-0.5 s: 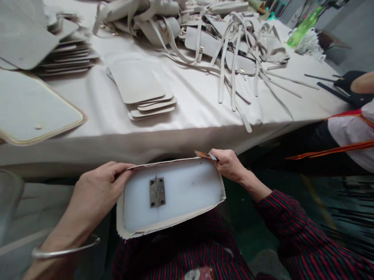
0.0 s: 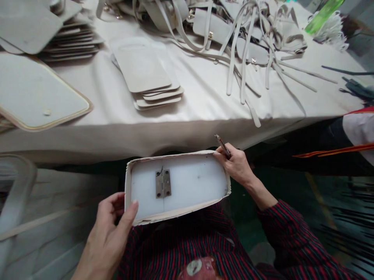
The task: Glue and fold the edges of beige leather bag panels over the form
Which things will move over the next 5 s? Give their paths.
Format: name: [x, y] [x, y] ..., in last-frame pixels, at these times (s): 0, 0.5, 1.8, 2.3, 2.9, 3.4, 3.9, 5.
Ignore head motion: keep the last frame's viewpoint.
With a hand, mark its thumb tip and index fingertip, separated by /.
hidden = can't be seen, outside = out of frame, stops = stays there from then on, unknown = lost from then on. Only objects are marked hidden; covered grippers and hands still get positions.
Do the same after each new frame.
beige leather bag body on white form: [178, 187] [173, 191] [176, 185] [183, 184] [154, 171] [154, 171] [154, 171] [187, 188]
flat brown tool with taped grip: [224, 149] [237, 186] [227, 153] [237, 187] [187, 148] [136, 108] [4, 71] [245, 153]
white base panel with yellow glued edge: [38, 92] [38, 92] [38, 92] [38, 92] [38, 92] [38, 92] outside [201, 180]
left hand: [136, 205]/[124, 197] [134, 217]/[128, 210] [140, 160]/[142, 159] [134, 208]/[128, 213] [93, 186]/[113, 198] [53, 123]/[59, 126] outside [132, 211]/[124, 205]
right hand: [216, 158]/[219, 157] [228, 184]/[225, 181] [222, 155]/[218, 156] [225, 186]/[228, 192] unknown

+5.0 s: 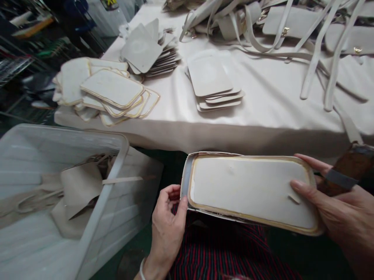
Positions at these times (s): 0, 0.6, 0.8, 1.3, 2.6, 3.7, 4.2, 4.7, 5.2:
beige leather bag body on white form: [243, 194] [233, 189] [236, 188] [238, 186] [237, 187] [224, 190] [222, 189] [230, 190] [235, 186]
flat brown tool with taped grip: [342, 177] [321, 179] [322, 179] [306, 179] [319, 225] [323, 227] [314, 226] [326, 211] [265, 159]
white base panel with yellow glued edge: [252, 191] [241, 190] [243, 189] [240, 189] [225, 182] [225, 187] [223, 184] [232, 187] [232, 190]
left hand: [186, 196]/[179, 189] [181, 193]/[180, 178] [182, 194]/[189, 175] [186, 182]/[188, 180] [278, 192]/[284, 183] [272, 217]/[295, 222] [285, 222]/[299, 215] [277, 209]/[288, 205] [209, 151]/[209, 152]
right hand: [292, 180]/[301, 159] [278, 180]/[288, 161] [277, 180]/[288, 161] [283, 185]/[283, 164] [295, 213]/[292, 208] [298, 219]/[296, 219] [296, 220]/[292, 222] [289, 202]/[294, 214] [254, 159]/[257, 160]

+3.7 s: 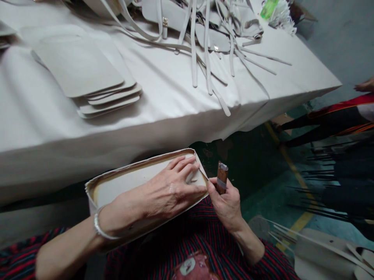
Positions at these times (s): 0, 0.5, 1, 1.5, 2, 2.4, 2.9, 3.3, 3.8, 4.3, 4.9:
beige leather bag body on white form: [147, 198] [145, 197] [157, 191] [155, 190] [153, 190] [154, 191] [152, 192] [154, 192] [154, 192] [159, 191] [148, 195]
flat brown tool with taped grip: [221, 180] [217, 183] [219, 169] [176, 148] [169, 157] [163, 159] [162, 176] [165, 177] [182, 166] [187, 172] [178, 148]
white base panel with yellow glued edge: [149, 193] [145, 192] [156, 188] [156, 190] [153, 191] [154, 192] [152, 193] [154, 194] [156, 193] [161, 191] [149, 196]
left hand: [192, 195]/[206, 188] [198, 194]/[207, 181] [192, 187]/[200, 178] [108, 167]/[116, 165] [110, 168]/[120, 166] [115, 168]/[124, 166] [112, 178]/[127, 166] [113, 192]/[120, 169] [124, 191]/[133, 167] [149, 179]/[154, 166] [117, 194]/[127, 171]
right hand: [209, 184]/[209, 184] [207, 186]/[206, 188] [201, 175]/[206, 181] [168, 152]/[172, 152] [167, 154]/[158, 155] [167, 156]/[156, 155] [163, 160]/[155, 160] [170, 159]/[160, 159] [186, 153]/[177, 155] [190, 158]/[174, 155] [167, 148]/[169, 152]

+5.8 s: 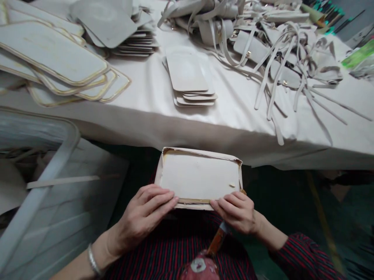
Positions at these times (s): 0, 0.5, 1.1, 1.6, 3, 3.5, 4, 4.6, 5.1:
flat brown tool with taped grip: [221, 233] [215, 221] [210, 219] [238, 213] [252, 183] [266, 175] [270, 173] [242, 151] [236, 155]
left hand: [167, 207]/[180, 198] [175, 197]/[177, 196] [181, 215]/[193, 199] [202, 223]/[207, 202] [237, 197]/[230, 201] [240, 199]/[231, 198] [239, 196]/[243, 183] [236, 162]/[237, 161] [228, 171]/[232, 163]
right hand: [219, 210]/[210, 205] [214, 203]/[216, 208] [216, 202]/[218, 203] [237, 202]/[237, 210] [249, 179]/[245, 182] [274, 166]/[267, 170] [269, 170]/[264, 169] [245, 155]/[235, 154] [239, 160]/[235, 159]

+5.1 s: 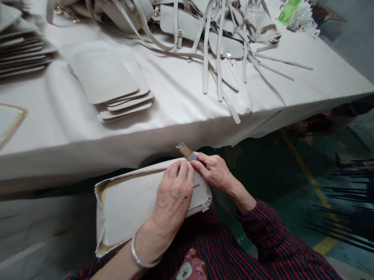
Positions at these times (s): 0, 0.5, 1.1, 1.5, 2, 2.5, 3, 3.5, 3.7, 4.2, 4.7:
beige leather bag body on white form: [152, 205] [154, 200] [159, 199] [149, 201] [142, 205] [142, 205] [143, 204] [138, 207] [141, 204] [149, 199] [146, 203]
flat brown tool with taped grip: [189, 156] [194, 145] [205, 156] [143, 160] [130, 156] [117, 159] [125, 155] [146, 195] [141, 196] [155, 150] [142, 139]
white base panel with yellow glued edge: [151, 204] [152, 199] [161, 198] [149, 199] [143, 203] [142, 203] [143, 202] [138, 207] [141, 204] [150, 200] [148, 202]
left hand: [187, 176]/[189, 165] [190, 173]/[195, 157] [157, 185]/[152, 172] [103, 177]/[113, 174] [110, 173]/[118, 175] [114, 175]/[118, 176] [114, 172]/[119, 174] [107, 184]/[117, 181] [105, 194]/[118, 177] [119, 197]/[131, 176] [129, 194]/[137, 174]
right hand: [193, 161]/[190, 159] [196, 151]/[193, 153] [202, 163]/[201, 163] [142, 174]/[147, 169] [129, 169]/[142, 170] [121, 171]/[130, 173] [133, 170]/[134, 170] [147, 176]/[133, 178] [145, 177]/[139, 175] [142, 160]/[147, 164] [113, 146]/[142, 162]

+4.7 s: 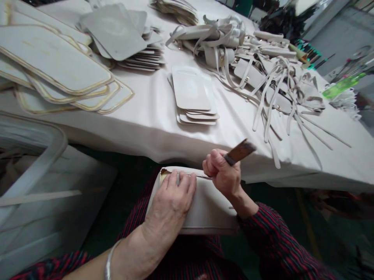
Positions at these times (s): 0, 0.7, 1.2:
flat brown tool with taped grip: [235, 155] [224, 150] [162, 157]
left hand: [184, 188]/[194, 174] [183, 186]/[189, 175] [164, 169]/[166, 167]
right hand: [213, 151]/[219, 169] [205, 148]/[210, 162] [169, 160]/[167, 162]

